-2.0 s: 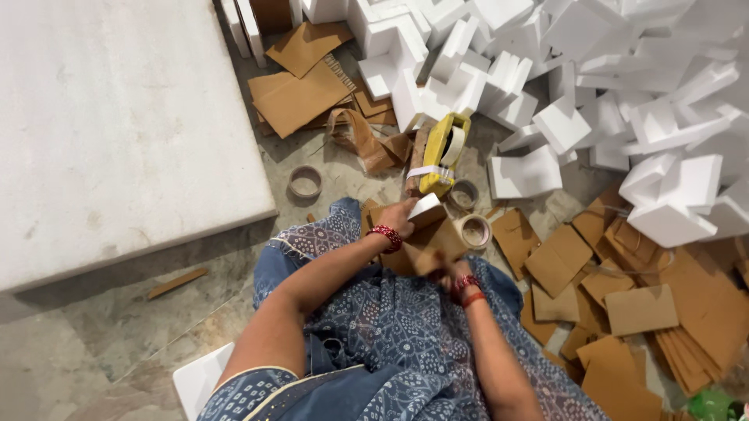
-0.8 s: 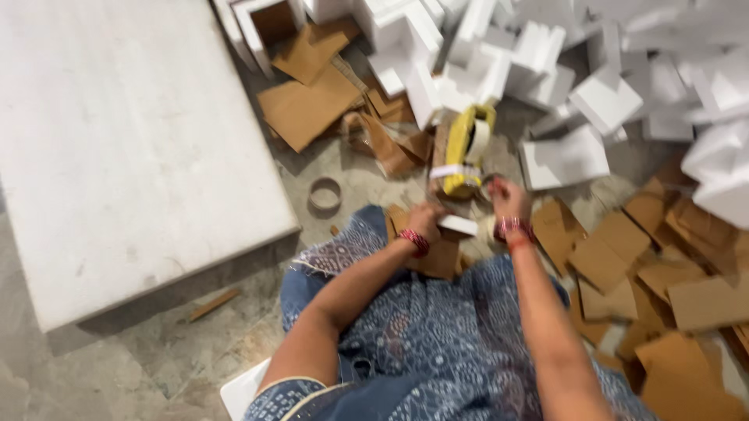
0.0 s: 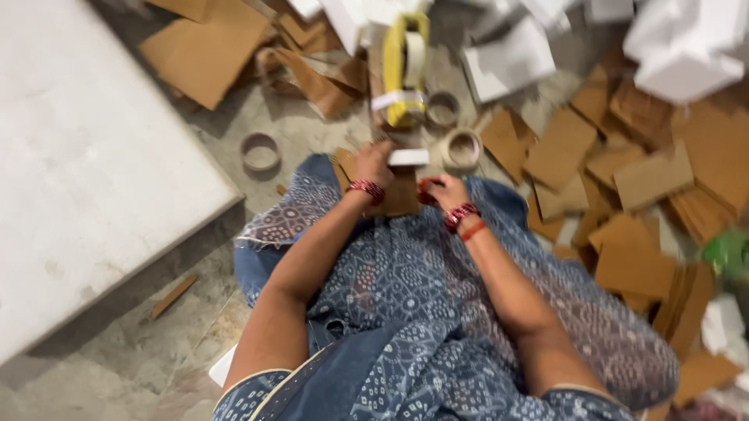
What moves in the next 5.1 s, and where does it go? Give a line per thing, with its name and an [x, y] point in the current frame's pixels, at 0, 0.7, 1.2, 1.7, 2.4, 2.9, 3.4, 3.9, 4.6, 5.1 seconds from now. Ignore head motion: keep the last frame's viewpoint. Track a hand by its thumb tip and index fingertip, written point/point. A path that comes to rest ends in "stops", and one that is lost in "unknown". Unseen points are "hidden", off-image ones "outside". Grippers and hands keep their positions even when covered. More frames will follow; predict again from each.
white foam corner piece: [407, 158] [400, 163] [402, 160] [402, 161] [409, 167] [414, 163] [425, 161] [418, 165] [415, 165] [411, 164]
folded brown cardboard piece: [400, 191] [396, 193] [399, 188] [398, 189] [402, 199] [405, 196] [406, 194] [396, 200] [412, 197] [413, 199]
left hand: [386, 166]/[396, 151] [380, 173]/[394, 152] [380, 173]/[394, 151] [381, 174]/[394, 155] [381, 172]/[394, 154] [391, 171]/[394, 155] [399, 173]/[403, 149] [396, 184]/[410, 158] [390, 170]/[401, 157] [395, 174]/[403, 159]
right hand: [425, 181]/[423, 182] [410, 175]/[419, 169] [411, 117]/[406, 121] [413, 163]/[412, 159] [417, 170]/[417, 158] [404, 104]/[409, 108] [415, 190]/[413, 190] [402, 187]/[396, 180] [414, 130]/[410, 132] [411, 120]/[410, 125]

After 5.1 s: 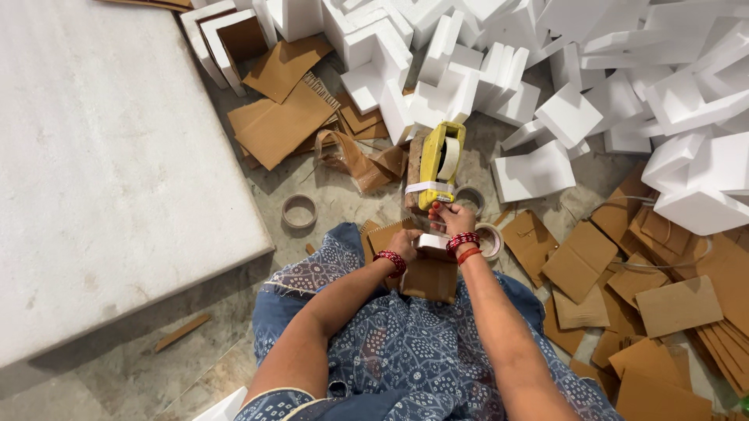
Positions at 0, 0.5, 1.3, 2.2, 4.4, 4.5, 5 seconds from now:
white foam corner piece: [432, 242] [436, 249] [439, 249] [437, 250] [446, 253] [447, 250] [445, 244]
right hand: [437, 203]/[436, 207] [419, 232]/[426, 229] [433, 240]/[434, 237] [432, 228]/[437, 220] [472, 220]/[463, 217] [459, 210]/[460, 207] [450, 212]/[450, 215]

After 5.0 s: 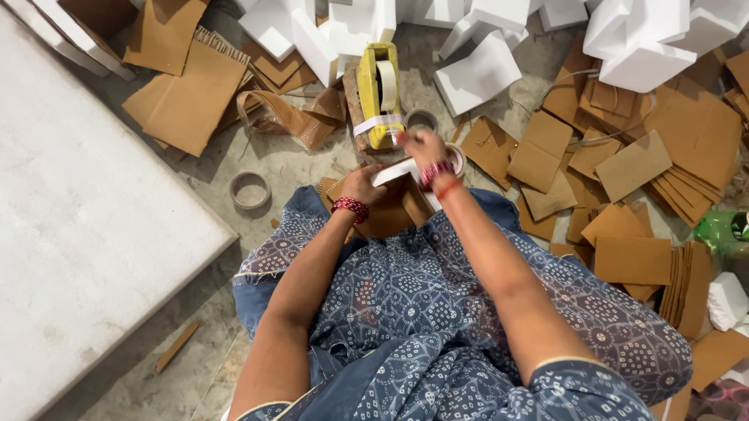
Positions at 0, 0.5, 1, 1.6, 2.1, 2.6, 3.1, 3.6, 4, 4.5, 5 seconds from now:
white foam corner piece: [404, 171] [407, 164] [406, 159] [405, 183] [410, 199] [425, 226] [417, 189] [392, 153] [393, 157] [408, 235] hidden
folded brown cardboard piece: [394, 203] [390, 205] [397, 191] [390, 212] [396, 220] [421, 206] [413, 216] [389, 186] [398, 194] [425, 292] hidden
left hand: [383, 187]/[381, 166] [382, 184]/[378, 163] [385, 186]/[379, 163] [375, 201]/[379, 179] [381, 204]/[391, 187] [408, 227]/[426, 219] [392, 214]/[390, 194] [371, 190]/[355, 171] [377, 193]/[368, 174] [336, 176]/[342, 174] [366, 188]/[362, 177]
right hand: [400, 137]/[401, 140] [407, 198]/[407, 191] [401, 185]/[401, 174] [393, 147]/[395, 150] [388, 171]/[400, 171] [438, 176]/[450, 169] [451, 169]/[459, 160] [408, 215]/[405, 211] [429, 187]/[441, 145] [437, 271]/[430, 232] [583, 94]/[595, 68]

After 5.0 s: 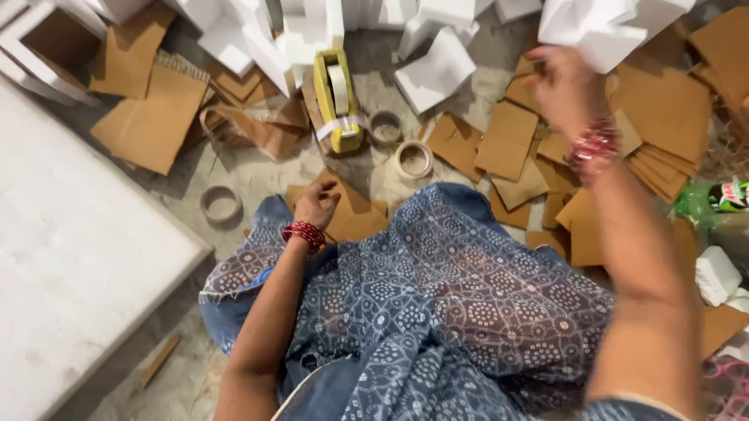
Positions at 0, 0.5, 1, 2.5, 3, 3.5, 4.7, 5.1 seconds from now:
white foam corner piece: [434, 71] [436, 70] [452, 94] [334, 202] [343, 211] [346, 202] [354, 200] [354, 205]
brown cardboard sheet with serrated edge: [349, 210] [349, 210] [349, 210] [317, 174] [310, 178] stops
left hand: [334, 194]/[330, 184] [313, 201]/[306, 185] [329, 203]/[320, 182] [292, 171]/[290, 158] [339, 207]/[324, 182] [325, 199]/[319, 174] [329, 196]/[330, 177] [331, 197]/[335, 174]
right hand: [527, 88]/[535, 62] [456, 79]/[484, 47] [476, 101]/[488, 80] [353, 181]/[337, 183] [341, 179]/[331, 169] [378, 210]/[373, 207] [385, 257]/[389, 252] [378, 259]/[374, 256]

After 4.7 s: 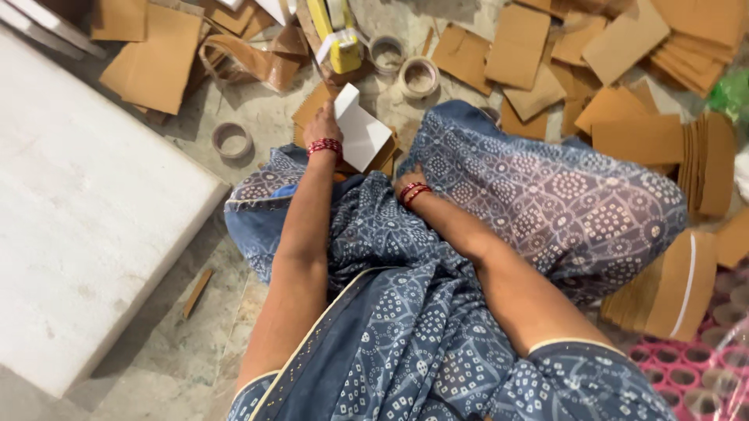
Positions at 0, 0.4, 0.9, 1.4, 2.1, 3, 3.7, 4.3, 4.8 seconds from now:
white foam corner piece: [358, 129] [359, 133] [360, 123] [352, 125] [342, 109] [350, 108] [351, 108] [356, 104] [353, 98]
folded brown cardboard piece: [517, 46] [517, 46] [524, 39] [485, 42] [354, 136] [350, 135] [359, 134] [351, 131] [352, 128]
left hand: [331, 126]/[332, 105] [334, 126]/[336, 101] [336, 122]/[334, 94] [332, 120]/[334, 98] [332, 123]/[337, 96] [338, 124]/[337, 95] [331, 119]/[340, 97] [341, 116]/[349, 97] [340, 109]/[345, 94]
right hand: [395, 189]/[398, 185] [387, 191]/[383, 189] [523, 54]/[558, 38] [499, 53]/[500, 52] [370, 131]/[364, 124] [361, 121]/[366, 108] [362, 107]/[341, 93] [368, 70]/[362, 63] [365, 81]/[370, 81]

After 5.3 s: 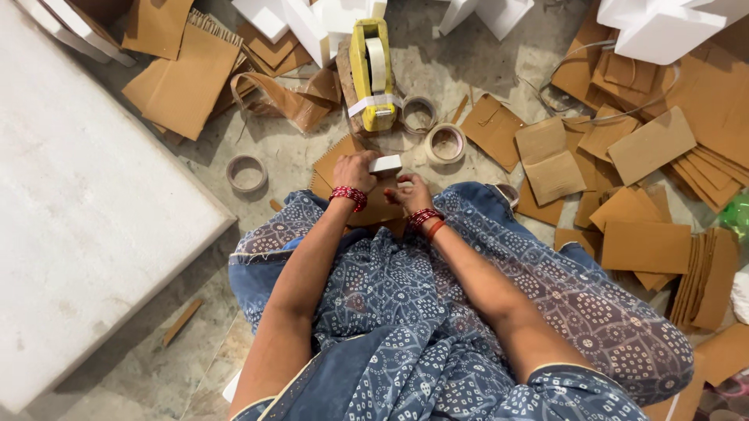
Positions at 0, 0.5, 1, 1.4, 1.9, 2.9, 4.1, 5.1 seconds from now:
white foam corner piece: [385, 165] [388, 168] [386, 176] [393, 179] [390, 170] [399, 159] [393, 165] [387, 176]
folded brown cardboard piece: [377, 200] [385, 198] [382, 207] [388, 208] [383, 204] [391, 198] [391, 201] [391, 210]
left hand: [370, 173]/[380, 158] [372, 174]/[380, 159] [371, 185]/[372, 171] [377, 183]/[379, 171] [375, 173]/[378, 161] [381, 170]/[376, 155] [383, 176]/[378, 160] [388, 183]/[380, 166]
right hand: [390, 189]/[397, 184] [400, 172]/[403, 164] [379, 130]/[380, 132] [392, 172]/[394, 163] [388, 178]/[393, 155] [394, 172]/[393, 174] [393, 145]/[393, 145] [374, 141]/[371, 142]

